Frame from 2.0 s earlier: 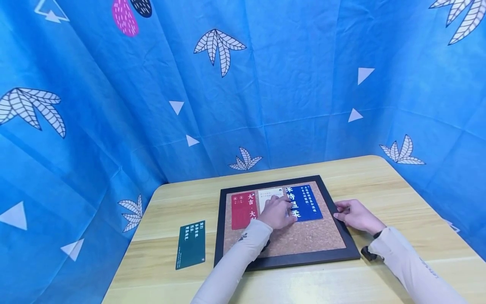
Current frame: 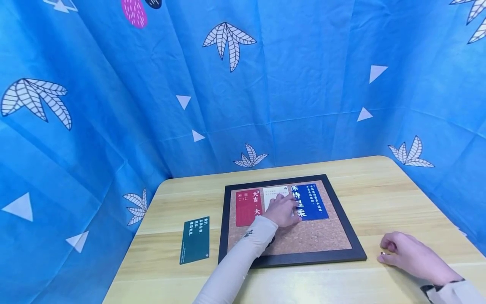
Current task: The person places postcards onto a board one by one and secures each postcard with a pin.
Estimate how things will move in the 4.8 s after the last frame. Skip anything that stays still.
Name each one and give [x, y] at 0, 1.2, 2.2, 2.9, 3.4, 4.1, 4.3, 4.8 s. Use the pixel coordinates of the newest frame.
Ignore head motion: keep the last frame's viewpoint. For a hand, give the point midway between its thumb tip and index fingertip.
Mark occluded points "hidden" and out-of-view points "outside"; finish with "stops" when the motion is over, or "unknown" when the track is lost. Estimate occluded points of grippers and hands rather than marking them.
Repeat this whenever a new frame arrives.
small push pin: [382, 253] [382, 250] [376, 239] [372, 230] [368, 220] [364, 210] [362, 208] [359, 202]
right hand: [376, 255] [381, 251] [375, 240] [370, 231] [367, 222] [363, 212] [362, 211] [358, 204]

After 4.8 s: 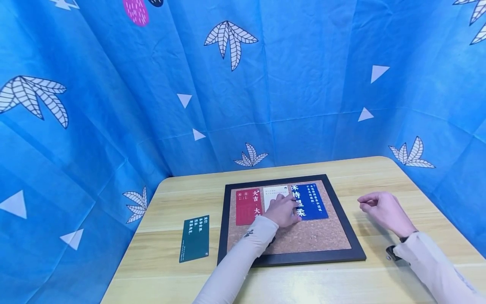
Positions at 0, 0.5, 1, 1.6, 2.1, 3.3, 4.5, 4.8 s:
small push pin: [359, 203] [353, 195] [348, 189] [339, 184] [329, 179] [315, 183] stops
right hand: [358, 205] [351, 197] [346, 191] [337, 185] [329, 180] [315, 184] [312, 185] [311, 185]

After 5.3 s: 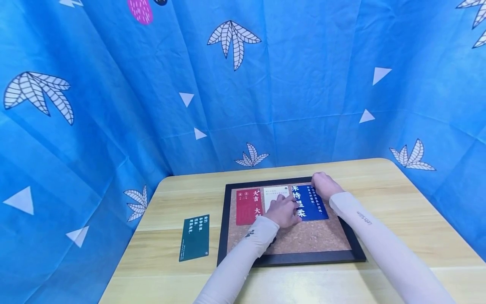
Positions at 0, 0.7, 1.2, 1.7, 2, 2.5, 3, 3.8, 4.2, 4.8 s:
right hand: [312, 187] [315, 187] [315, 187] [316, 187] [316, 187] [315, 188] [314, 189] [314, 185] [320, 185] [332, 196]

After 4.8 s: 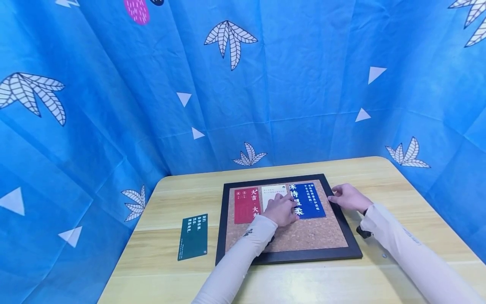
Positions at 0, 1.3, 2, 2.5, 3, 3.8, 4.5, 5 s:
left hand: [296, 211] [296, 211] [282, 201] [255, 200] [229, 199] [189, 200] [184, 216] [187, 225]

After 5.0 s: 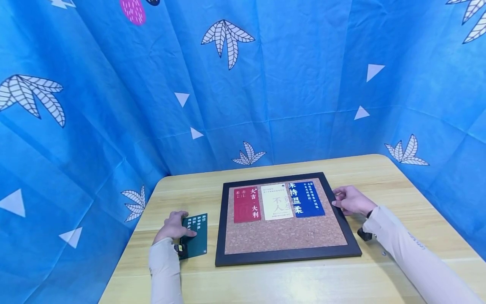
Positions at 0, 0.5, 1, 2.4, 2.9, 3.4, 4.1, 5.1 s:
dark green postcard: [194, 236] [196, 239] [192, 238] [189, 230] [203, 222] [218, 218] [242, 217] [267, 226]
left hand: [187, 224] [184, 229] [178, 227] [172, 216] [184, 209] [197, 206] [219, 210] [244, 223]

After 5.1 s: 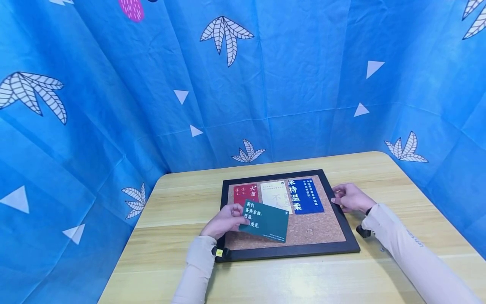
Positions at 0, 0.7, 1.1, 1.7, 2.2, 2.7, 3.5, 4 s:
dark green postcard: [265, 221] [271, 228] [275, 231] [279, 232] stops
left hand: [243, 220] [248, 230] [249, 236] [252, 237] [254, 237] [255, 237] [261, 233] [258, 238]

